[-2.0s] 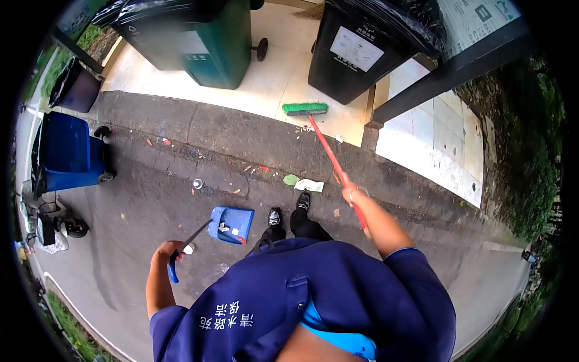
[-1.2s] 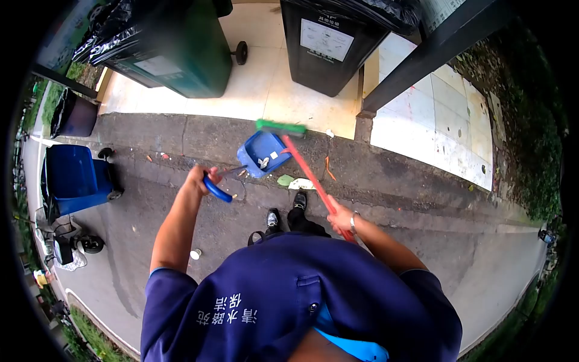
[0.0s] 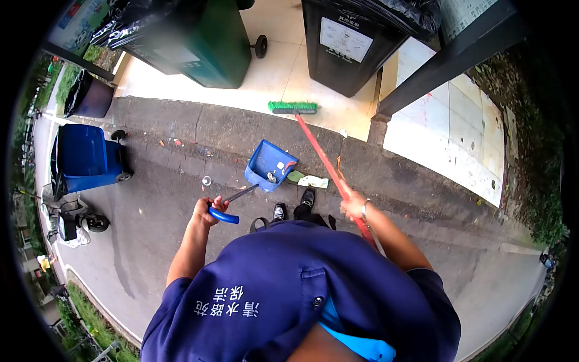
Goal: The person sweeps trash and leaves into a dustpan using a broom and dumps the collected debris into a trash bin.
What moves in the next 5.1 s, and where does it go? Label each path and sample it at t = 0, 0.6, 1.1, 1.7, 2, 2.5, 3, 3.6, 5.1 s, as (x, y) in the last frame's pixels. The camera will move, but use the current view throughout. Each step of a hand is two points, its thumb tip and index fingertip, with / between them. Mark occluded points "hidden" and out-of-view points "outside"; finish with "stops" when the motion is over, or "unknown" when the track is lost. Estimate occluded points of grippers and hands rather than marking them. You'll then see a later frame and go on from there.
green broom with red handle: (319, 152) (339, 149) (319, 171) (311, 159) (302, 158) (279, 162) (348, 160) (278, 224) (286, 252)
blue long-handled dustpan: (269, 167) (275, 164) (291, 155) (276, 157) (271, 157) (254, 158) (267, 157) (260, 182) (249, 236)
left hand: (214, 200)/(221, 198) (220, 197)/(228, 193) (240, 167)/(247, 164) (226, 180)/(233, 176) (221, 190)/(229, 186) (202, 199)/(207, 194) (211, 194)/(220, 190) (231, 178)/(238, 179) (225, 254)/(230, 251)
right hand: (343, 204)/(344, 180) (365, 212)/(368, 189) (365, 239)/(361, 215) (334, 203)/(332, 178) (346, 206)/(339, 181) (309, 191)/(299, 173) (359, 220)/(368, 200) (292, 291)/(295, 272) (306, 293)/(306, 275)

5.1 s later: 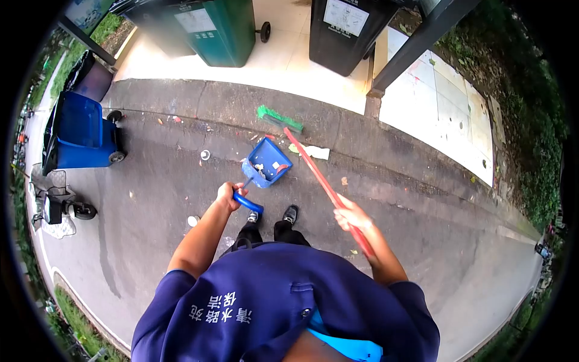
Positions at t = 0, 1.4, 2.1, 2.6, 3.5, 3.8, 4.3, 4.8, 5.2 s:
green broom with red handle: (311, 165) (254, 194) (211, 173) (286, 196) (339, 199) (350, 212) (350, 215) (345, 180) (272, 147)
blue long-handled dustpan: (265, 164) (222, 149) (201, 141) (201, 130) hidden outside outside hidden (146, 38)
white paper wrapper: (317, 152) (257, 159) (235, 160) (248, 148) outside hidden hidden hidden hidden
green vegetable leaf: (294, 148) (216, 146) (204, 135) (194, 126) hidden hidden hidden hidden hidden
left hand: (236, 186)/(241, 184) (197, 139)/(200, 140) (173, 126)/(176, 130) (148, 147)/(157, 152) outside (289, 10)/outside (271, 29)/(282, 8) (204, 45)/(205, 24) (132, 201)/(125, 184)
right hand: (337, 213)/(333, 195) (243, 256)/(257, 243) (215, 232)/(223, 220) (273, 240)/(278, 234) (342, 220)/(344, 227) (342, 226)/(341, 231) (343, 227)/(345, 230) (338, 210)/(341, 213) (298, 185)/(298, 180)

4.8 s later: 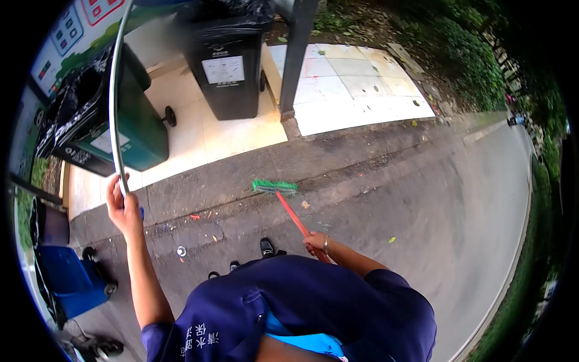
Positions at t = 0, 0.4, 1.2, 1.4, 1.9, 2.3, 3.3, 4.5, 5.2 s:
green broom with red handle: (293, 215) (223, 225) (153, 281) (145, 304) (107, 265) (106, 250) (113, 261) (154, 283) (158, 289)
blue long-handled dustpan: (124, 23) (84, 195) (152, 315) (151, 317) (136, 302) (130, 289) (136, 299) (156, 307) (163, 302)
clear round plastic lid: (181, 251) (181, 251) (181, 251) (170, 261) (136, 294) (128, 283) (132, 290) (154, 299) (162, 293)
left hand: (127, 194)/(118, 177) (149, 322)/(137, 313) (158, 338)/(159, 336) (151, 340)/(154, 338) (155, 340)/(155, 337) (149, 327)/(150, 323) (151, 331)/(151, 328) (155, 331)/(157, 331) (162, 333)/(164, 333)
right hand: (303, 241)/(306, 241) (260, 242)/(257, 238) (168, 285)/(167, 283) (157, 294)/(157, 294) (118, 260)/(114, 255) (115, 241)/(117, 238) (115, 247)/(118, 248) (171, 288)/(173, 284) (176, 288)/(174, 282)

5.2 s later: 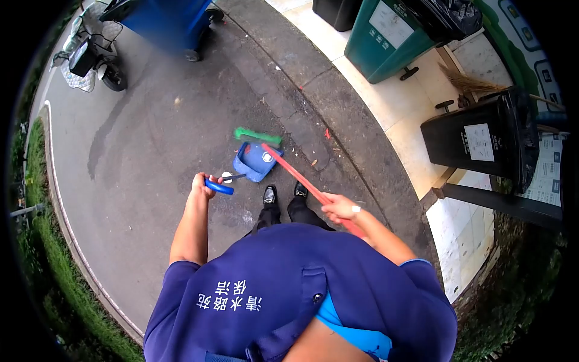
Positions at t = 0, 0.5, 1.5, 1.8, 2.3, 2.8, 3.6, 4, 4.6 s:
green broom with red handle: (295, 173) (347, 171) (307, 229) (319, 224) (343, 235) (309, 235) (304, 221) (272, 243) (229, 212)
blue long-handled dustpan: (254, 162) (268, 164) (264, 204) (267, 204) (277, 202) (275, 205) (253, 212) (246, 217) (213, 247)
clear round plastic lid: (267, 157) (273, 172) (265, 213) (268, 213) (279, 210) (276, 214) (256, 221) (249, 224) (218, 251)
left hand: (207, 174)/(210, 177) (214, 191)/(218, 193) (224, 200)/(227, 203) (233, 194)/(233, 195) (239, 182)/(240, 186) (230, 209)/(232, 211) (220, 210)/(224, 209) (219, 214)/(221, 215) (195, 274)/(198, 276)
right hand: (324, 209)/(318, 194) (364, 210)/(363, 195) (314, 272)/(320, 255) (315, 253)/(323, 242) (335, 274)/(342, 261) (322, 281)/(328, 263) (313, 263)/(320, 245) (312, 292)/(314, 274) (256, 241)/(253, 221)

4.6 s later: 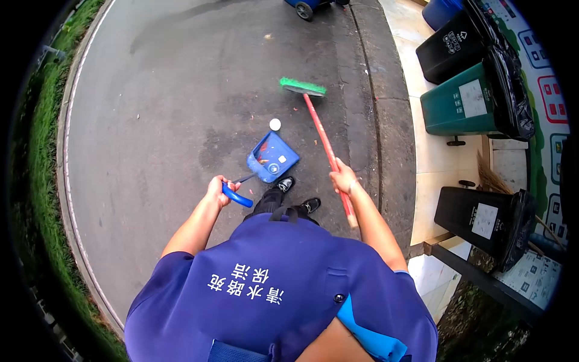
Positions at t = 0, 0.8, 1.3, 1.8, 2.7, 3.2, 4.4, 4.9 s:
green broom with red handle: (322, 135) (374, 166) (447, 196) (438, 189) (413, 146) (417, 177) (423, 99) (395, 42)
blue long-handled dustpan: (271, 159) (311, 131) (412, 145) (427, 152) (411, 109) (414, 103) (385, 58) (368, 38)
small white cup: (275, 125) (295, 142) (359, 149) (371, 153) (353, 122) (354, 121) (337, 93) (327, 81)
left hand: (225, 178)/(228, 182) (249, 137)/(254, 140) (376, 128)/(377, 133) (407, 126)/(407, 135) (414, 73)/(411, 74) (412, 71)/(411, 71) (355, 42)/(355, 44) (339, 24)/(339, 26)
right hand: (332, 175)/(335, 157) (375, 226)/(380, 212) (434, 215)/(441, 211) (428, 241)/(428, 234) (396, 156)/(393, 159) (398, 182)/(397, 184) (424, 134)/(423, 129) (403, 64)/(400, 62)

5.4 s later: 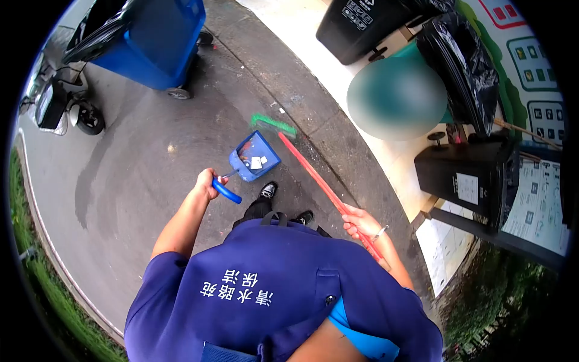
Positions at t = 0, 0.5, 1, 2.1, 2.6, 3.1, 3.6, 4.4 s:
green broom with red handle: (310, 170) (306, 189) (355, 119) (391, 198) (386, 123) (349, 96) (360, 188) (283, 185)
blue long-handled dustpan: (252, 157) (257, 164) (306, 143) (362, 159) (346, 104) (316, 65) (319, 91) (295, 143)
small white cup: (256, 163) (259, 169) (306, 148) (362, 167) (348, 111) (318, 68) (315, 95) (292, 147)
left hand: (216, 173)/(218, 176) (218, 170)/(220, 174) (258, 147)/(260, 151) (330, 150)/(329, 155) (291, 102)/(293, 106) (270, 48)/(271, 50) (263, 78)/(263, 80) (287, 90)/(285, 92)
right hand: (345, 218)/(340, 206) (340, 234)/(335, 224) (350, 139)/(353, 133) (391, 243)/(389, 232) (387, 145)/(388, 133) (368, 142)/(365, 130) (333, 234)/(339, 228) (252, 235)/(270, 222)

